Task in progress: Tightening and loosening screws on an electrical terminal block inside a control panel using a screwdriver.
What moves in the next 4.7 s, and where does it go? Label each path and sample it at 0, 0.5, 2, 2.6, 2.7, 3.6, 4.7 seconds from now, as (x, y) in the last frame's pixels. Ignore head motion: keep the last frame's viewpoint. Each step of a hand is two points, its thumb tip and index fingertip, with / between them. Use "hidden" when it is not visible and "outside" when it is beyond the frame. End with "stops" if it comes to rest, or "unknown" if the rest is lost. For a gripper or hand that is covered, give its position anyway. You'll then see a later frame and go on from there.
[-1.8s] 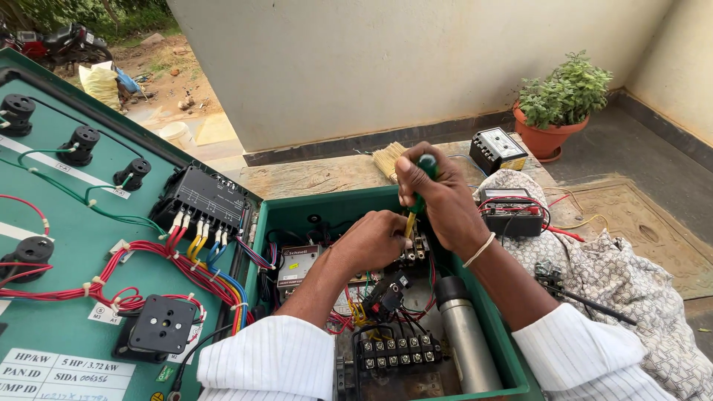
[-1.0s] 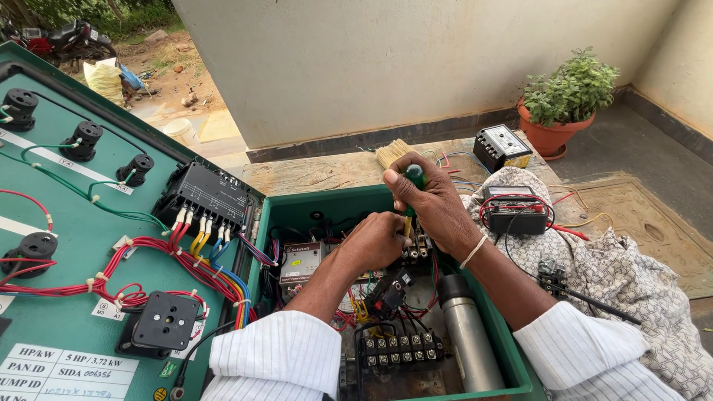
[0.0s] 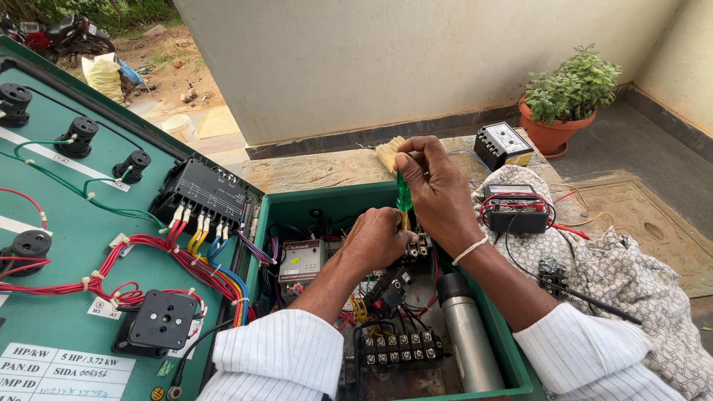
left hand: (418, 236)/(401, 236) (417, 233)/(400, 237) (418, 228)/(409, 227) (418, 223)/(408, 227) (415, 224)/(416, 227) (413, 223)/(415, 225) (421, 225)/(416, 219)
right hand: (399, 158)/(404, 153) (391, 167)/(410, 157) (411, 150)/(392, 161) (419, 145)/(391, 150) (416, 147)/(398, 159) (403, 157)/(389, 140) (394, 171)/(397, 146)

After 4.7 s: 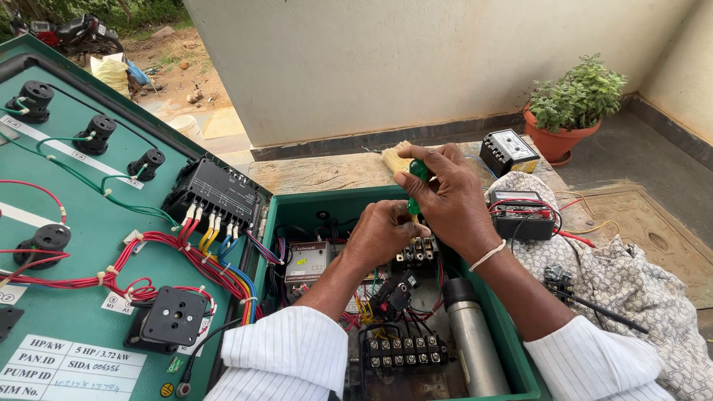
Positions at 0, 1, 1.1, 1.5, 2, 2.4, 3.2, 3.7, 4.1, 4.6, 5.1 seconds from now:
green-handled screwdriver with yellow shaft: (413, 206) (409, 205) (408, 203) (412, 203) (412, 203) (409, 204) (411, 210) (415, 205) (437, 199) (440, 209) (451, 216)
left hand: (425, 231)/(420, 224) (422, 231)/(418, 230) (420, 226)/(420, 228) (422, 229)/(420, 228) (420, 229)/(418, 231) (422, 228)/(417, 227) (421, 237)/(416, 234) (396, 255)/(402, 249) (401, 264)/(405, 252) (397, 265)/(400, 256) (400, 264)/(399, 259)
right hand: (400, 177)/(403, 152) (399, 182)/(398, 146) (406, 174)/(403, 145) (408, 173)/(404, 139) (407, 174)/(406, 139) (403, 181)/(403, 142) (394, 188)/(400, 136) (410, 187)/(413, 145) (437, 173)/(446, 146) (438, 192)/(447, 153) (450, 193)/(461, 158)

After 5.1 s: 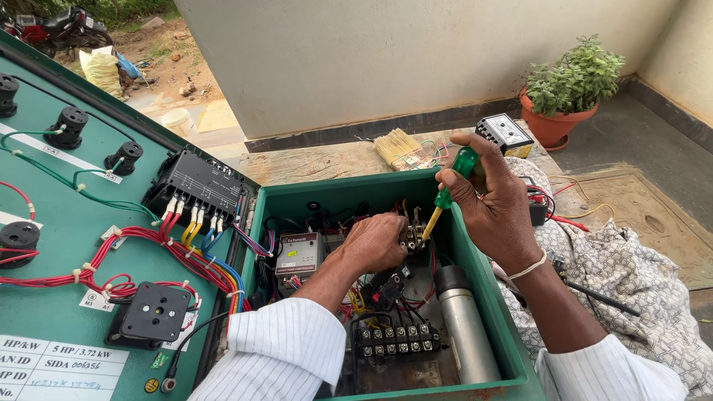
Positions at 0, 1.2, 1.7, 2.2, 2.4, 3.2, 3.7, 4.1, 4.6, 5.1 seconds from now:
green-handled screwdriver with yellow shaft: (443, 198) (630, 188) (653, 208) (647, 214) (610, 205) (482, 220) (480, 220) (481, 221) (479, 221) (462, 205)
left hand: (396, 249)/(394, 245) (496, 223)/(499, 222) (547, 249)/(550, 250) (547, 230)/(569, 227) (509, 187)/(517, 187) (407, 259)/(423, 258) (410, 260)/(414, 258) (392, 254)/(414, 236) (391, 251)/(412, 243) (390, 244)/(409, 247)
right hand: (442, 175)/(454, 139) (636, 122)/(637, 106) (652, 147)/(658, 136) (645, 157)/(646, 147) (596, 154)/(588, 138) (428, 219)/(431, 199) (428, 217)/(433, 197) (429, 220)/(430, 201) (429, 219)/(433, 203) (423, 200)/(436, 188)

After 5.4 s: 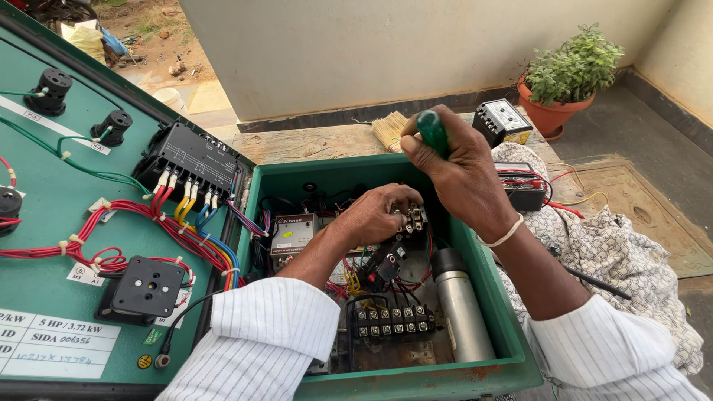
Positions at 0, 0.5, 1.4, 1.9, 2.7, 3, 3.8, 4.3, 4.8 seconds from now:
green-handled screwdriver with yellow shaft: (442, 154) (421, 173) (417, 181) (424, 174) (423, 180) (414, 185) (420, 203) (419, 210) (431, 211)
left hand: (398, 221)/(418, 203) (421, 221)/(414, 216) (406, 224)/(406, 220) (388, 229)/(405, 224) (386, 234)/(412, 237) (387, 237)/(409, 240) (378, 240)/(390, 243) (377, 241)/(396, 243) (379, 240)/(397, 243)
right hand: (403, 141)/(408, 136) (408, 144)/(405, 142) (403, 154)/(401, 154) (415, 142)/(414, 140) (404, 153)/(404, 154) (399, 161)/(394, 161) (398, 195)/(409, 192) (400, 218)/(407, 208) (414, 214)/(421, 209)

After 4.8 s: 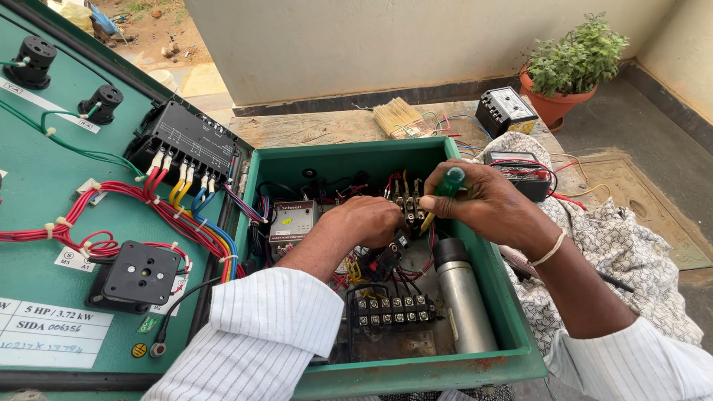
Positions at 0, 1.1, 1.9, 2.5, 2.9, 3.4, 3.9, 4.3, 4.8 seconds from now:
green-handled screwdriver with yellow shaft: (439, 203) (412, 214) (421, 205) (422, 202) (421, 203) (422, 199) stops
left hand: (382, 232)/(400, 235) (380, 225)/(387, 228) (392, 227)/(395, 230) (404, 244)/(391, 241) (410, 238)/(399, 233) (409, 236)/(391, 240) stops
right hand: (422, 205)/(429, 201) (406, 229)/(401, 226) (408, 210)/(413, 207) (407, 204)/(415, 195) (408, 202)/(415, 195) (400, 188)/(423, 173) (405, 155)/(397, 160) (398, 156)/(391, 165) (400, 138)/(423, 170)

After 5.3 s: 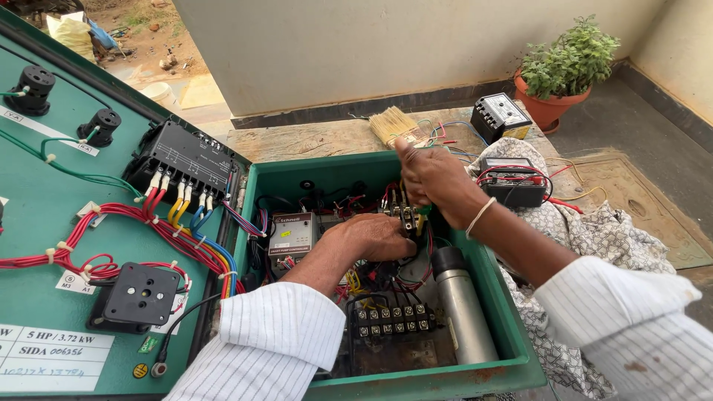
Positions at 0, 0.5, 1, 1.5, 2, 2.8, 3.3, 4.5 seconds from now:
left hand: (411, 249)/(394, 253) (411, 248)/(393, 252) (409, 250)/(389, 252) (409, 250)/(388, 252) (410, 251)/(388, 252) (437, 227)/(430, 211) (440, 226)/(444, 218) (436, 224)/(437, 218)
right hand: (401, 141)/(426, 180) (409, 136)/(420, 174) (410, 194)/(449, 191) (410, 205)/(433, 177) (417, 222)/(425, 191) (442, 225)/(416, 200) (432, 213)/(435, 198) (431, 215)/(427, 200)

